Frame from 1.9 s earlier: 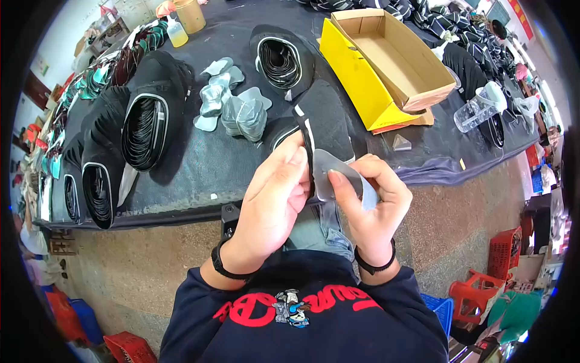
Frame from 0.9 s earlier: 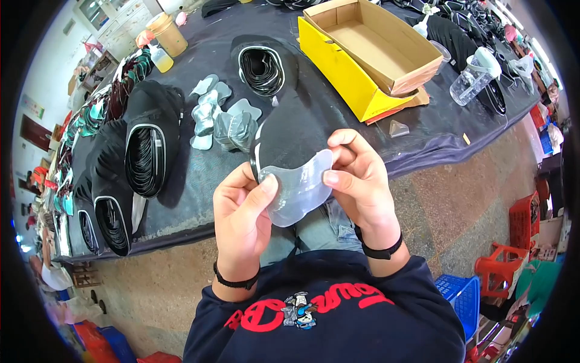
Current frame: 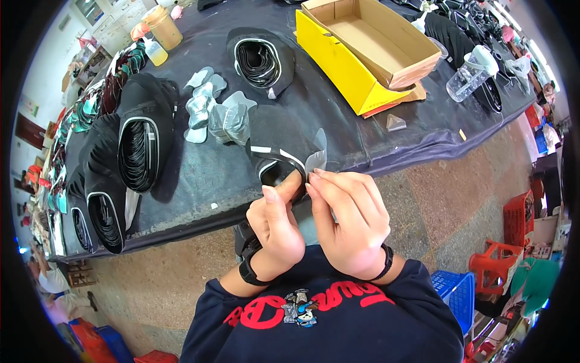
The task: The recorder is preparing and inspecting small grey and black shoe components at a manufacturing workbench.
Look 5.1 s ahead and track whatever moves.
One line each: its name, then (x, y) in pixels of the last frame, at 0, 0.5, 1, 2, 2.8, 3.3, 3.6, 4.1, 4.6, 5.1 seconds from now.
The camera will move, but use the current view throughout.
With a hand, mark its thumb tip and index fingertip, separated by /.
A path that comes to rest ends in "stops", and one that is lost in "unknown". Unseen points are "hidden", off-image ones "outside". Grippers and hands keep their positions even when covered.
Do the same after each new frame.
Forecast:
black shoe upper: (279, 143) (275, 148) (270, 151) (273, 150) (288, 173) (287, 180) (287, 178) (307, 189) (280, 179) (286, 247)
grey heel patch: (316, 159) (314, 161) (308, 156) (278, 183) (298, 213) (294, 222) (294, 217) (306, 246) (284, 215) (311, 272)
left hand: (257, 188)/(298, 169) (257, 190)/(303, 190) (270, 196)/(300, 188) (243, 176)/(255, 155) (264, 198)/(274, 191) (260, 200)/(275, 192) (266, 204)/(266, 193) (281, 220)/(297, 218) (252, 201)/(266, 183) (286, 288)/(279, 234)
right hand: (318, 188)/(322, 177) (318, 189)/(322, 182) (315, 190)/(318, 179) (403, 166)/(403, 166) (311, 187)/(314, 189) (310, 192)/(318, 176) (328, 166)/(317, 155) (311, 211)/(297, 206) (326, 202)/(306, 205) (306, 240)/(281, 235)

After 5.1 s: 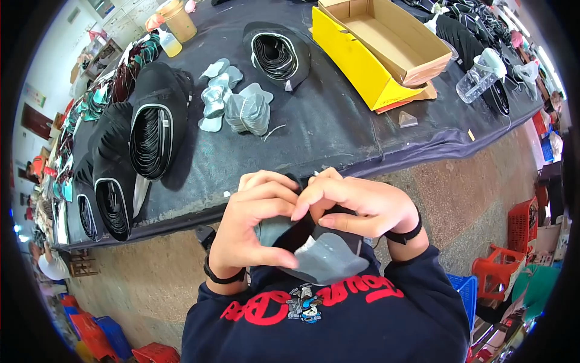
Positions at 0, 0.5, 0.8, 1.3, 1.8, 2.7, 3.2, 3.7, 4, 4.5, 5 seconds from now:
black shoe upper: (304, 231) (281, 204) (262, 180) (260, 164) (262, 177) (255, 203) (267, 200) (281, 208) (288, 206) (287, 205) (275, 195)
grey heel patch: (328, 257) (291, 233) (284, 202) (279, 200) (274, 198) (270, 227) (283, 236) (289, 231) (297, 231) (295, 227) (277, 205)
left hand: (303, 273)/(296, 219) (282, 258)/(276, 244) (289, 220)/(261, 225) (291, 208)/(285, 206) (278, 231)/(272, 204) (252, 243)/(257, 201) (278, 233)/(281, 203) (237, 198)/(273, 188) (268, 201)/(290, 200) (282, 225)/(289, 212) (275, 228)/(269, 189)
right hand: (324, 225)/(300, 218) (283, 172)/(265, 163) (288, 204)/(283, 185) (278, 188)/(281, 185) (289, 220)/(278, 171) (286, 186)/(311, 173) (288, 241)/(268, 220) (297, 203)/(279, 206) (286, 210)/(278, 214) (289, 208)/(278, 210) (280, 231)/(268, 206)

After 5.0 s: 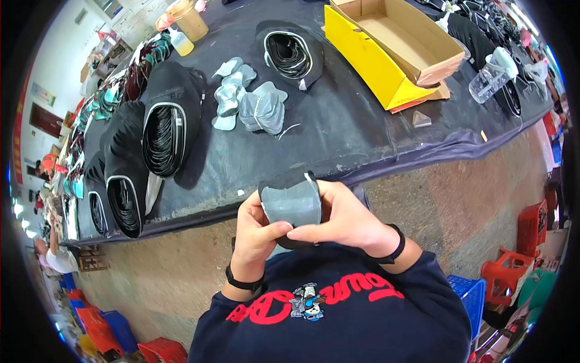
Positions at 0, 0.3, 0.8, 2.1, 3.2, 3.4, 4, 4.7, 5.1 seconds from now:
black shoe upper: (290, 195) (285, 198) (307, 195) (300, 215) (294, 215) (297, 219) (297, 213) (156, 154) (162, 153)
grey heel patch: (292, 205) (289, 214) (308, 220) (303, 237) (294, 232) (295, 241) (296, 247) (167, 192) hidden
left hand: (290, 227)/(284, 188) (288, 237)/(281, 191) (313, 236)/(313, 213) (314, 246)/(296, 237) (311, 236)/(298, 229) (309, 233)/(295, 231) (291, 218)/(302, 216) (153, 193)/(159, 184) (152, 193)/(151, 183)
right hand: (295, 231)/(283, 205) (296, 243)/(282, 211) (321, 218)/(330, 161) (315, 224)/(315, 216) (305, 219)/(313, 212) (304, 210)/(312, 203) (302, 229)/(294, 228) unknown

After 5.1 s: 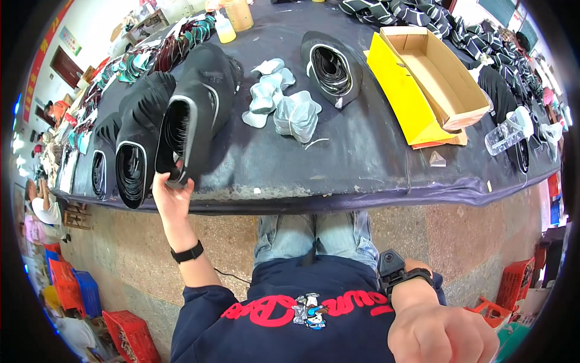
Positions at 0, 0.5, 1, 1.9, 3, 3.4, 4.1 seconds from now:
black shoe upper: (186, 132) (202, 120) hidden hidden hidden hidden hidden
nested stack of black shoe uppers: (208, 86) (197, 111) (194, 100) (199, 102) stops
left hand: (166, 169)/(167, 158) (169, 152)/(178, 154) (204, 147)/(167, 136) (254, 122)/(249, 116) (283, 191)/(291, 183) (296, 198)/(299, 191) (296, 196)/(301, 191)
right hand: outside (305, 246)/(300, 241) (300, 212)/(300, 206) (311, 189)/(309, 191) (316, 184)/(329, 154) (310, 204)/(316, 188) (307, 208)/(312, 189)

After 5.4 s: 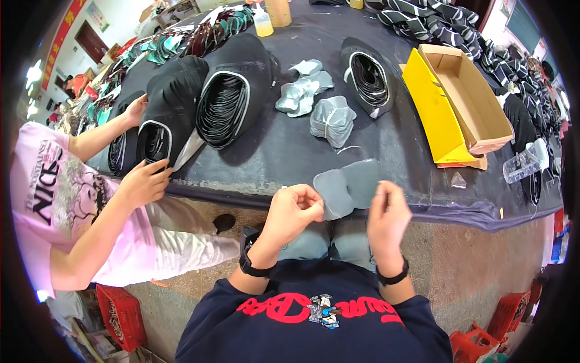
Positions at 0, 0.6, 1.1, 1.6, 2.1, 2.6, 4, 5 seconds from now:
grey heel patch: (362, 181) (383, 166) stops
grey heel patch: (333, 193) (324, 179) (329, 188) (306, 176) (295, 168) stops
grey heel patch: hidden hidden hidden (385, 173) (354, 183) (335, 174) (358, 173) (358, 173)
grey heel patch: hidden hidden hidden hidden hidden (395, 181) (370, 178) (376, 178)
left hand: (320, 203)/(319, 204) (322, 193)/(326, 195) (327, 199)/(324, 202) (297, 182)/(298, 185) (332, 187)/(333, 179) (323, 172)/(329, 172) (352, 187)/(354, 188) (322, 175)/(319, 178)
right hand: (380, 190)/(381, 185) (337, 205)/(340, 192) (349, 197)/(352, 192) (394, 176)/(393, 175) (359, 195)/(361, 188) (397, 188)/(406, 176) (362, 197)/(365, 184) (400, 184)/(397, 185)

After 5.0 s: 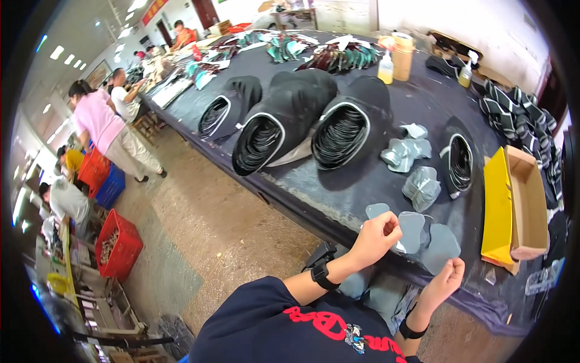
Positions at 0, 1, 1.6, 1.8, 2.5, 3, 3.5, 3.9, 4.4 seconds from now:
grey heel patch: (377, 211) (377, 211) (377, 211) (377, 211) (377, 211) (394, 244) (409, 243) (410, 242) (404, 248)
grey heel patch: (441, 248) (470, 263) stops
grey heel patch: (411, 231) (422, 246) (413, 258) (400, 233) (352, 191) (369, 199) stops
grey heel patch: hidden hidden (433, 257) (457, 259) (477, 267) (481, 269) stops
left hand: (399, 229)/(395, 230) (406, 246)/(406, 245) (398, 256)/(396, 253) (381, 230)/(380, 229) (374, 217)/(373, 201) (388, 235)/(390, 228) (399, 257)/(403, 251) (400, 256)/(403, 253) (400, 260)/(402, 257)
right hand: (450, 261)/(448, 260) (438, 264)/(454, 256) (425, 264)/(430, 263) (455, 265)/(456, 264) (470, 276)/(476, 271) (417, 269)/(430, 256) (408, 264)/(416, 254) (408, 267)/(415, 255) (410, 266)/(414, 261)

